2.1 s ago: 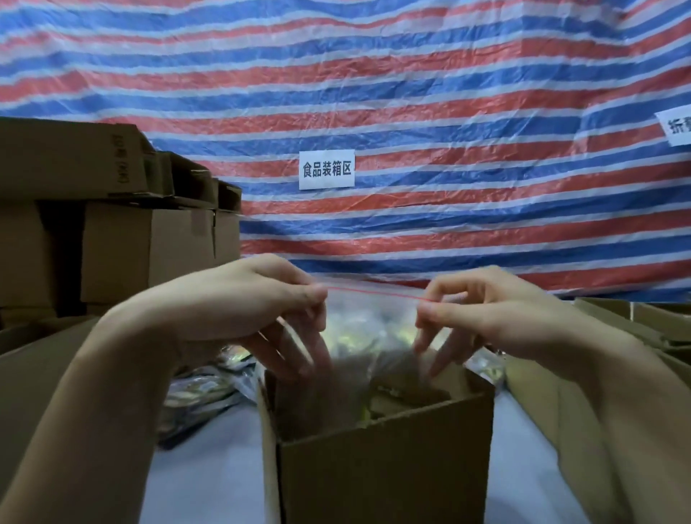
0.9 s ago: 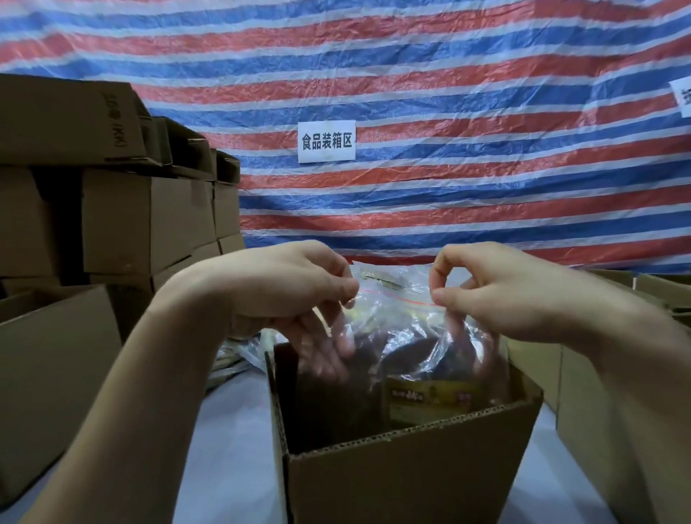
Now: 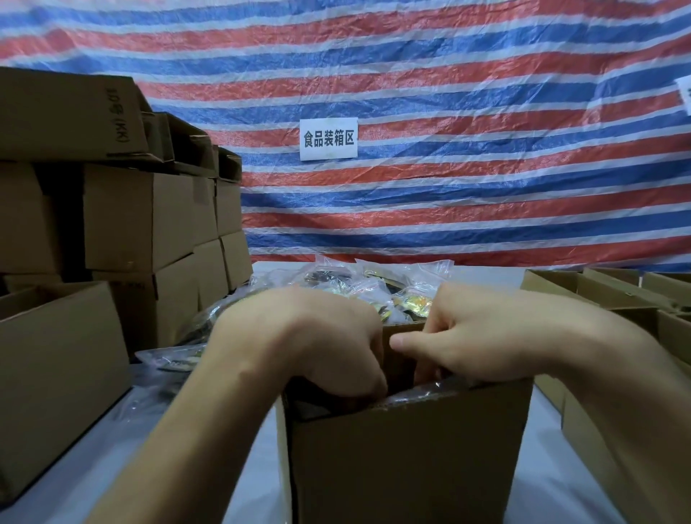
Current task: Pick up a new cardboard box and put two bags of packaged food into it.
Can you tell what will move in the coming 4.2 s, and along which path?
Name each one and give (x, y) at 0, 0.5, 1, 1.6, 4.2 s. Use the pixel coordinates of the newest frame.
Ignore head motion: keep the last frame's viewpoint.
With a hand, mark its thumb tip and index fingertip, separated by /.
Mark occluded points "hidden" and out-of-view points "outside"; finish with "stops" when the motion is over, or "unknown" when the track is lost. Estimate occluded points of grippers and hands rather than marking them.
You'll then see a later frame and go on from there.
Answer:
open brown cardboard box: (405, 438) (412, 443) (417, 435) (425, 444) (419, 458)
clear zip bag of gold food packets: (410, 395) (407, 421) (394, 425) (403, 432) (446, 436)
clear zip bag of gold food packets: hidden (307, 316) (314, 310) (299, 307) (397, 358)
left hand: (391, 378)/(379, 386) (286, 209)/(283, 243) (311, 338)/(307, 311) (283, 289)/(273, 290) (417, 298)/(394, 274)
right hand: (380, 334)/(422, 382) (369, 373)/(429, 428) (360, 385)/(431, 431) (372, 389)/(436, 426) (434, 340)/(439, 337)

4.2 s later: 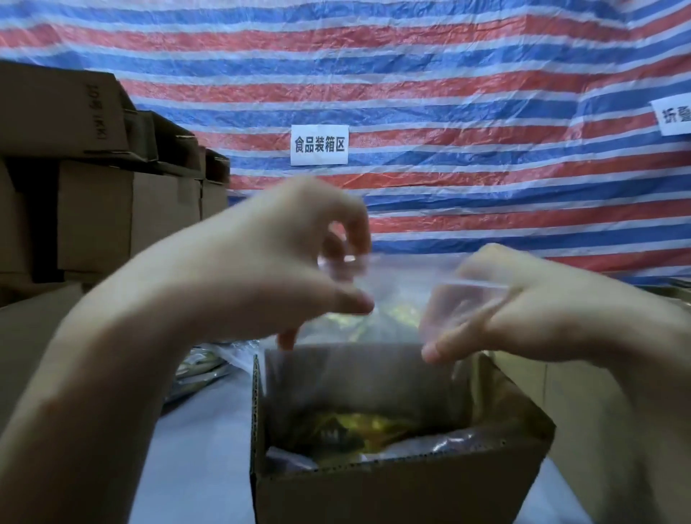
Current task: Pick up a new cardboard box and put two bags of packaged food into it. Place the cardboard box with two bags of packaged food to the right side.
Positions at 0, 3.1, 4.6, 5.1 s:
open brown cardboard box: (394, 470) hidden hidden outside

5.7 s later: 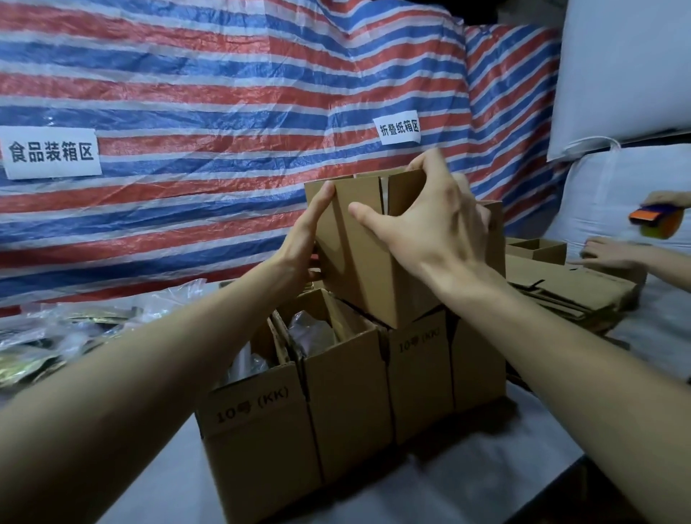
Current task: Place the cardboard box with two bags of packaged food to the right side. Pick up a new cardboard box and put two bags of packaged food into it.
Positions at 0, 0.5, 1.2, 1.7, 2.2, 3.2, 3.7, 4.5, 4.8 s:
open brown cardboard box: (373, 248) (373, 258) (206, 213) stops
left hand: (333, 186)/(332, 210) (333, 189)/(325, 202) (160, 208)/(171, 221) outside outside unknown
right hand: (351, 201)/(409, 173) (346, 204)/(410, 169) (152, 215)/(198, 157) outside outside outside (1, 414)/outside outside outside

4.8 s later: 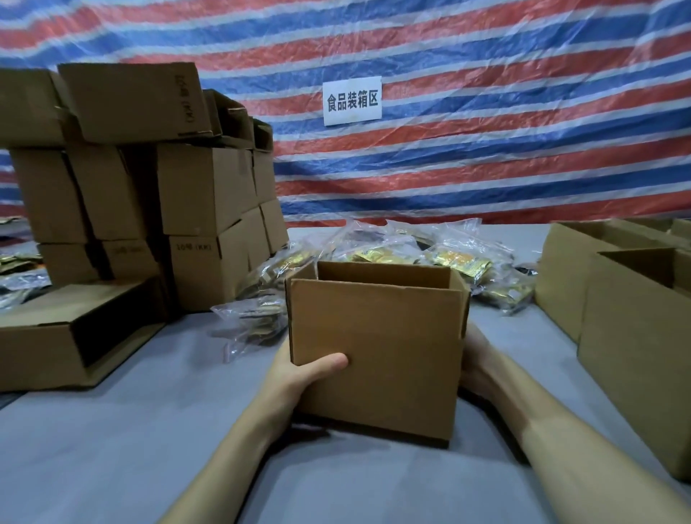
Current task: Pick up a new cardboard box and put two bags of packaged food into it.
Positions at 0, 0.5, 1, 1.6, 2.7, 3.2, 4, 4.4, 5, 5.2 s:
open brown cardboard box: (378, 351) (376, 349) (376, 343) (379, 344) (384, 357) stops
clear zip bag of gold food packets: hidden (474, 313) (471, 318) (478, 315) (495, 244) (518, 257) (517, 206) (422, 154) (417, 200) (415, 253)
left hand: (344, 369)/(335, 333) (346, 370)/(329, 327) (349, 370)/(327, 321) (354, 373)/(338, 328) (359, 383)/(343, 328) (360, 385)/(347, 329) (362, 384)/(347, 328) (362, 386)/(346, 327) (360, 387)/(349, 333) (362, 388)/(351, 333)
right hand: (417, 319)/(424, 329) (479, 306)/(493, 294) (470, 299)/(485, 322) (462, 340)/(483, 347) (497, 186)/(493, 201) (479, 94)/(504, 128) (446, 60)/(480, 69) (399, 3)/(432, 16) (394, 78)/(427, 88) (392, 191)/(411, 202)

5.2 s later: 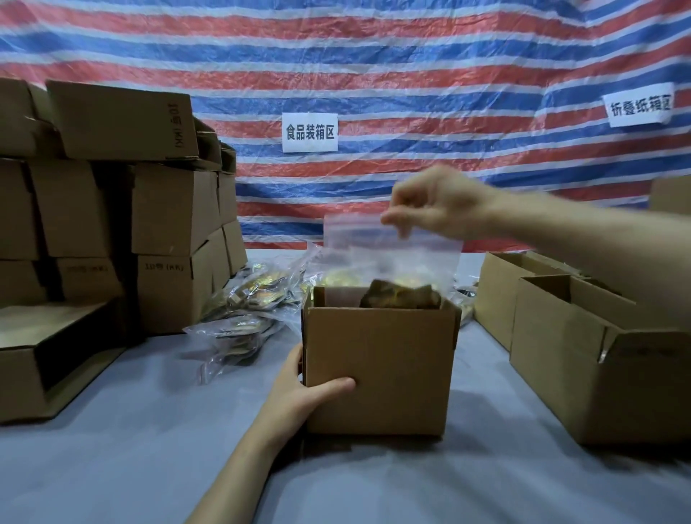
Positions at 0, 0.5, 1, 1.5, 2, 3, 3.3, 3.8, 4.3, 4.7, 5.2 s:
open brown cardboard box: (378, 365) (380, 364) (380, 364) (385, 368) (385, 368) (383, 370) (382, 370) (377, 364) (367, 359) stops
clear zip bag of gold food packets: (394, 276) (382, 286) (373, 278) (359, 303) (346, 303) (348, 306) (355, 306) (367, 306) stops
right hand: (382, 227)/(394, 235) (383, 261)/(396, 266) (381, 252)/(396, 262) (369, 303)/(384, 305) (345, 290)/(358, 322) (399, 305)/(365, 317) (341, 308)/(355, 344) (437, 214)/(418, 243) (434, 351)/(433, 326) (440, 344)/(449, 334) (439, 347)/(436, 332)

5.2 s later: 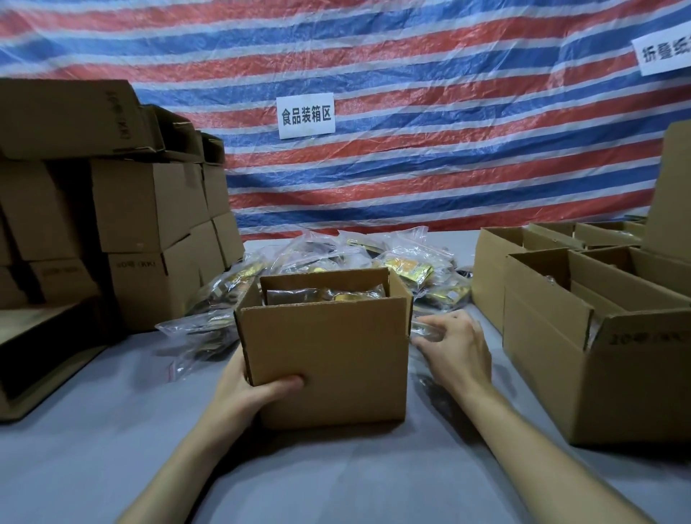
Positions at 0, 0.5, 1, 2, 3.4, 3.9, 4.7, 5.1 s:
clear zip bag of gold food packets: (425, 330) (428, 314) (431, 297) (401, 182) (309, 245) (309, 268) (318, 272) (304, 280)
right hand: (418, 335)/(415, 319) (415, 334)/(410, 337) (433, 224)/(436, 232) (405, 71)/(405, 83) (319, 195)/(327, 206) (336, 230)/(340, 240) (323, 231)/(330, 235) (318, 284)/(329, 303)

